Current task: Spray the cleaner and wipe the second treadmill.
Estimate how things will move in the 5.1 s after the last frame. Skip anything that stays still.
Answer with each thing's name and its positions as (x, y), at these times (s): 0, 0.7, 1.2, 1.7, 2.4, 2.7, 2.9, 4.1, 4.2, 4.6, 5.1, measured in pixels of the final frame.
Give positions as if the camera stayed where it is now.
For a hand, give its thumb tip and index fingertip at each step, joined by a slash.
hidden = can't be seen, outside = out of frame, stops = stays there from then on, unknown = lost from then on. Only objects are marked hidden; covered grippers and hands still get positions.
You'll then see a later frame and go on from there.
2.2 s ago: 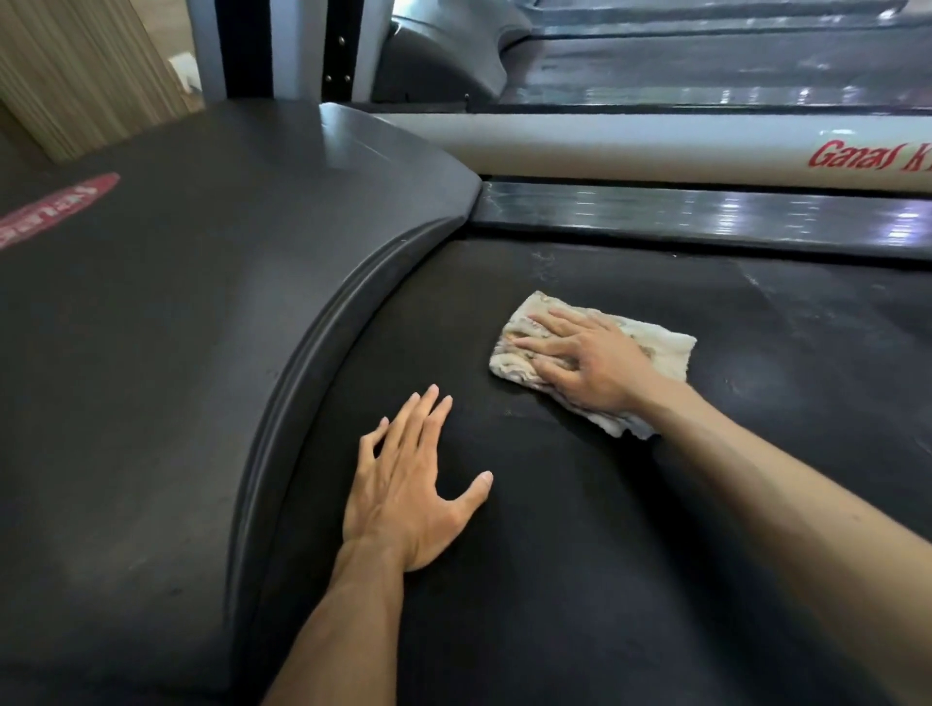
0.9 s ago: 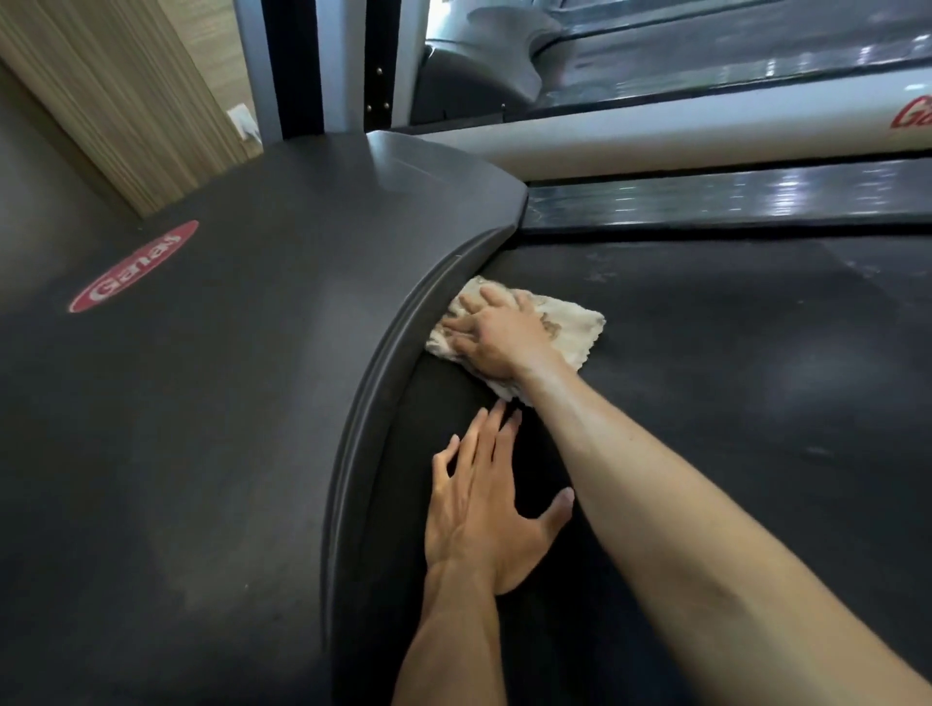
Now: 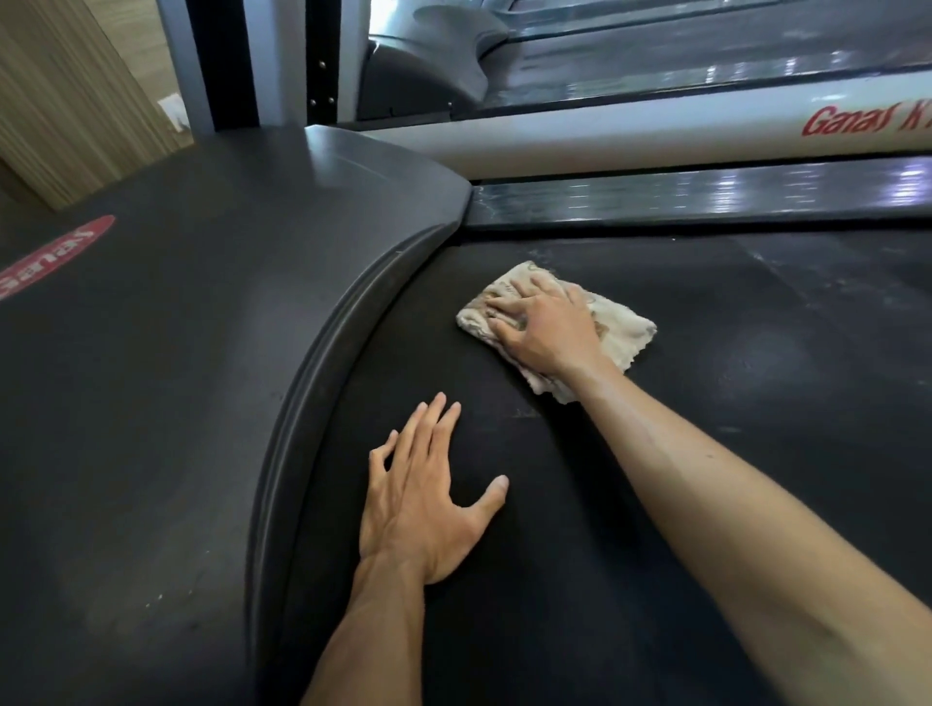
stained off-white cleaning cloth: (555, 329) (690, 377) (702, 385) (699, 337) (680, 275) (690, 284) (654, 277) (609, 275) (571, 271) (566, 274) (500, 268)
left hand: (500, 473)/(452, 394) (504, 473)/(458, 399) (498, 468)/(454, 393) (536, 357)/(502, 308) (536, 359)/(509, 308) (535, 360)/(509, 310) (534, 360)/(506, 309) (528, 357)/(490, 308) stops
right hand: (490, 319)/(489, 302) (617, 358)/(608, 337) (631, 360)/(625, 333) (639, 312)/(628, 291) (623, 257)/(621, 242) (637, 271)/(625, 256) (597, 269)/(590, 252) (562, 269)/(543, 256) (521, 267)/(506, 255) (515, 267)/(500, 257) (457, 263)/(442, 252)

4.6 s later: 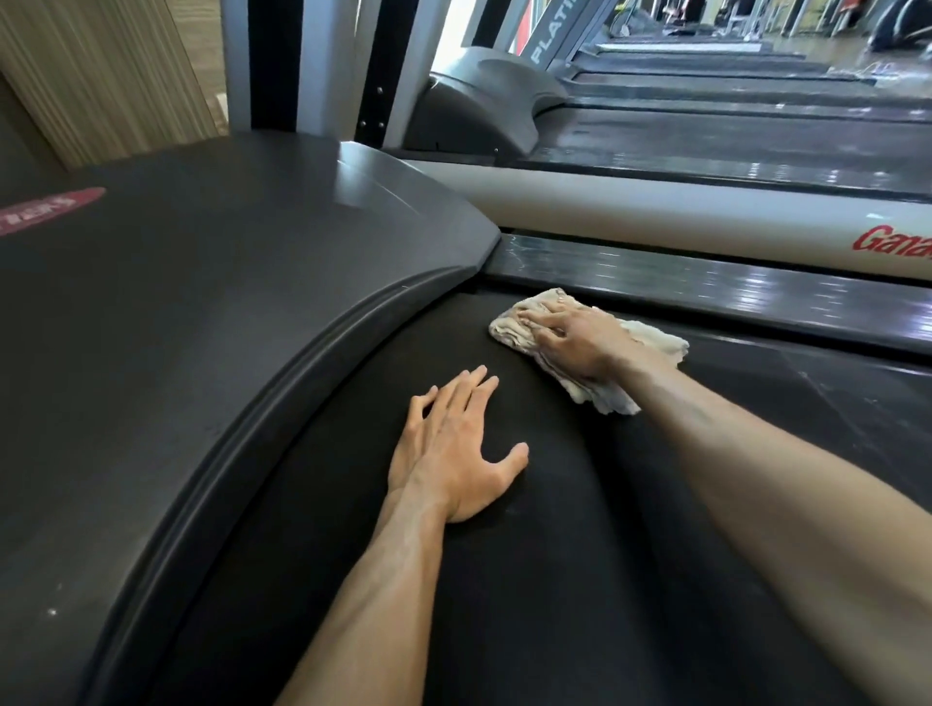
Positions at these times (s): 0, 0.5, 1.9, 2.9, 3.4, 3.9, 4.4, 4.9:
stained off-white cleaning cloth: (587, 346) (516, 324) outside hidden hidden hidden hidden hidden
left hand: (525, 437)/(494, 366) (525, 439)/(493, 365) outside/(781, 619) outside unknown
right hand: (533, 328)/(518, 314) (471, 311)/(457, 295) outside/(878, 633) unknown

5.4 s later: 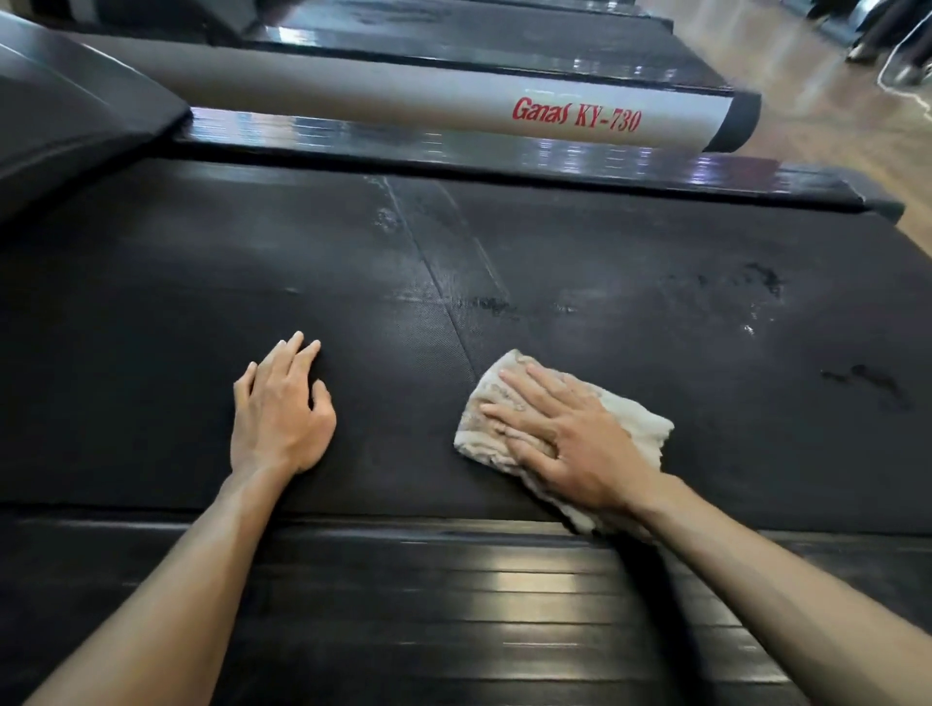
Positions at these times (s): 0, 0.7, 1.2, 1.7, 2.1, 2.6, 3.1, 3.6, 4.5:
stained off-white cleaning cloth: (561, 438) (422, 424) (441, 407) (507, 352) (544, 326) (571, 321) (563, 308) (551, 293) (490, 272)
left hand: (313, 381)/(308, 341) (303, 390)/(313, 349) (314, 362)/(317, 312) (369, 314)/(352, 272) (378, 304)/(360, 261) (376, 298)/(357, 255) (374, 296)/(355, 254) (378, 293)/(357, 252) (347, 279)/(354, 251)
right hand: (512, 440)/(487, 403) (373, 435)/(347, 407) (392, 415)/(369, 386) (463, 350)/(445, 325) (500, 313)/(487, 294) (529, 315)/(510, 295) (518, 296)/(506, 276) (508, 277)/(496, 258) (442, 260)/(437, 244)

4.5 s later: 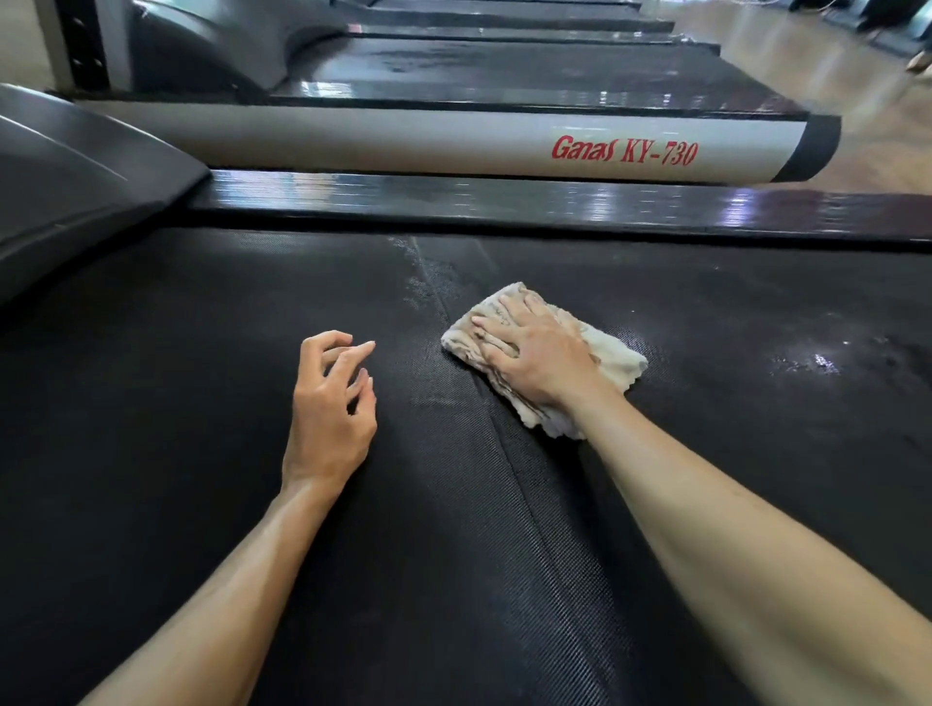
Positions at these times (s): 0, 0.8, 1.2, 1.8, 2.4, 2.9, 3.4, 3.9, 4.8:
stained off-white cleaning cloth: (542, 357) (535, 377) (533, 385) (517, 312) (454, 304) (463, 301) (425, 263) (416, 263) (485, 285)
left hand: (364, 380)/(373, 346) (363, 377)/(341, 342) (366, 376)/(342, 338) (380, 315)/(364, 276) (375, 313)/(340, 267) (395, 337)/(338, 273) (398, 335)/(338, 270) (400, 335)/(341, 271) (417, 314)/(365, 259)
right hand: (482, 345)/(475, 322) (483, 370)/(463, 343) (484, 381)/(457, 356) (464, 303)/(454, 280) (405, 301)/(395, 282) (413, 300)/(403, 285) (383, 257)/(384, 243) (374, 259)/(371, 246) (442, 273)/(438, 259)

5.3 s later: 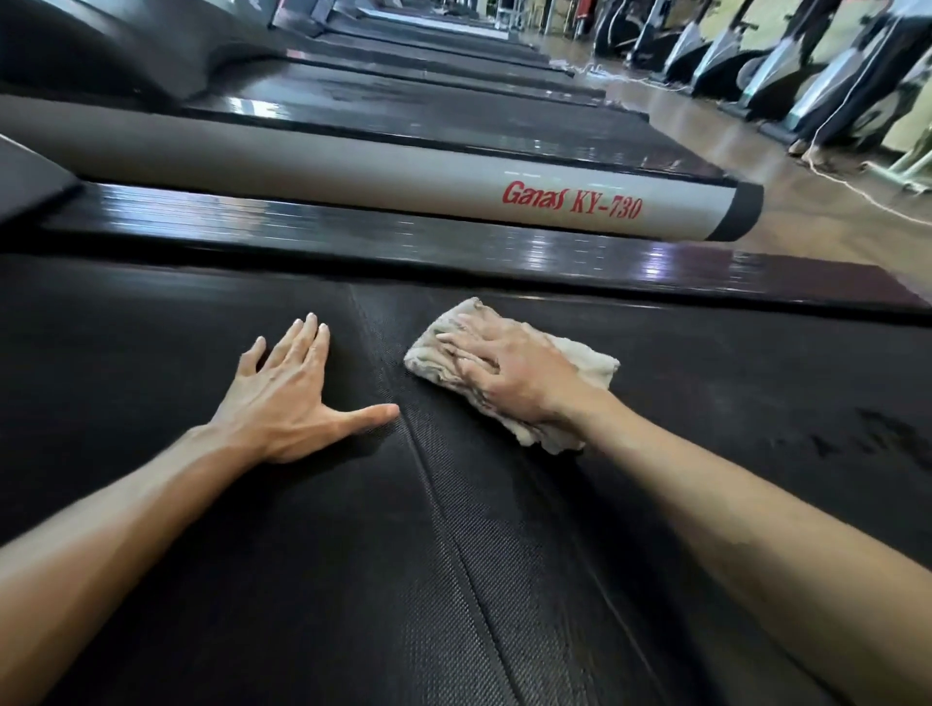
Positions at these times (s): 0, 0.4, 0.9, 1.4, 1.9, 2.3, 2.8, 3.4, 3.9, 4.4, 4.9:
stained off-white cleaning cloth: (511, 371) (533, 370) (565, 343) (558, 335) (572, 381) (609, 423) (699, 595) outside outside outside outside
left hand: (392, 407)/(322, 320) (390, 400)/(327, 321) (475, 395)/(415, 316) (482, 398)/(419, 323) (494, 431)/(445, 348) (491, 484)/(428, 391) (647, 668)/(532, 490) outside/(512, 697) outside/(806, 513) outside outside
right hand: (460, 360)/(444, 335) (486, 355)/(467, 332) (518, 328)/(511, 310) (508, 320)/(503, 301) (523, 380)/(505, 351) (557, 420)/(529, 383) (634, 591)/(592, 526) outside/(735, 696) (920, 633)/(842, 549) outside outside

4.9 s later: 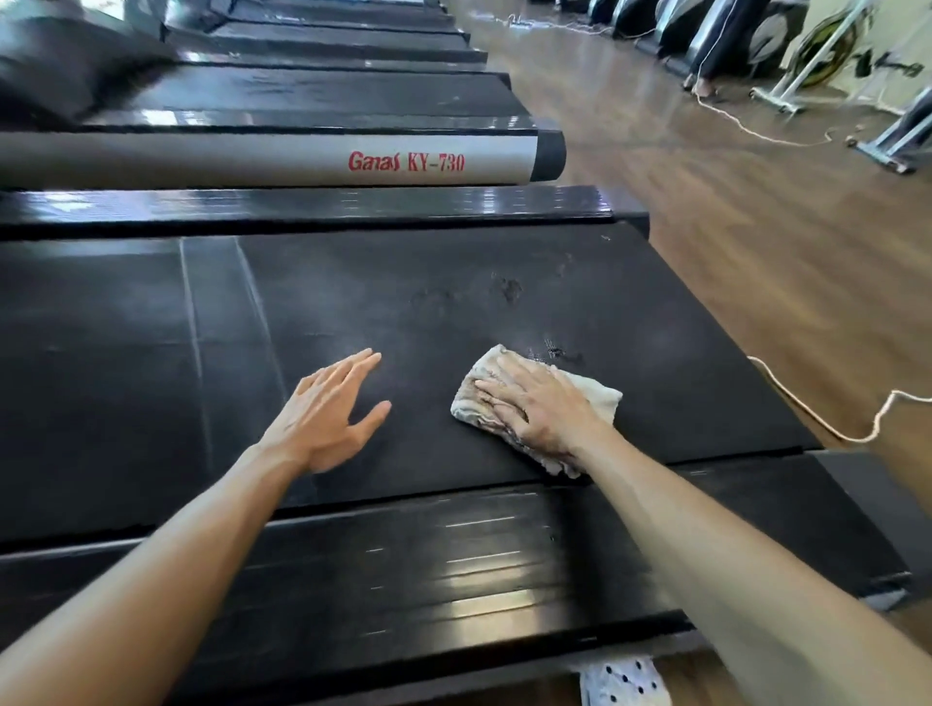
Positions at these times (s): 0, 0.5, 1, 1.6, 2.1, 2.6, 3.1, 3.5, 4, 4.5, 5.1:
stained off-white cleaning cloth: (534, 408) (535, 409) (504, 409) (503, 392) (493, 411) (489, 402) (482, 411) (451, 422) (468, 423) (464, 421) (453, 408)
left hand: (386, 401)/(377, 350) (337, 403)/(319, 362) (333, 402)/(320, 361) (333, 404)/(320, 363) (334, 403)/(321, 362) (335, 400)/(322, 361) (335, 402)/(322, 361) (336, 401)/(322, 361) (332, 401)/(321, 361) (318, 398)/(318, 362) (314, 398)/(318, 362)
right hand: (496, 406)/(479, 383) (489, 401)/(477, 374) (459, 411)/(446, 386) (464, 394)/(447, 370) (454, 402)/(447, 356) (468, 408)/(462, 351) (444, 401)/(463, 358) (417, 428)/(406, 380) (440, 430)/(422, 391) (429, 430)/(418, 384) (399, 402)/(415, 363)

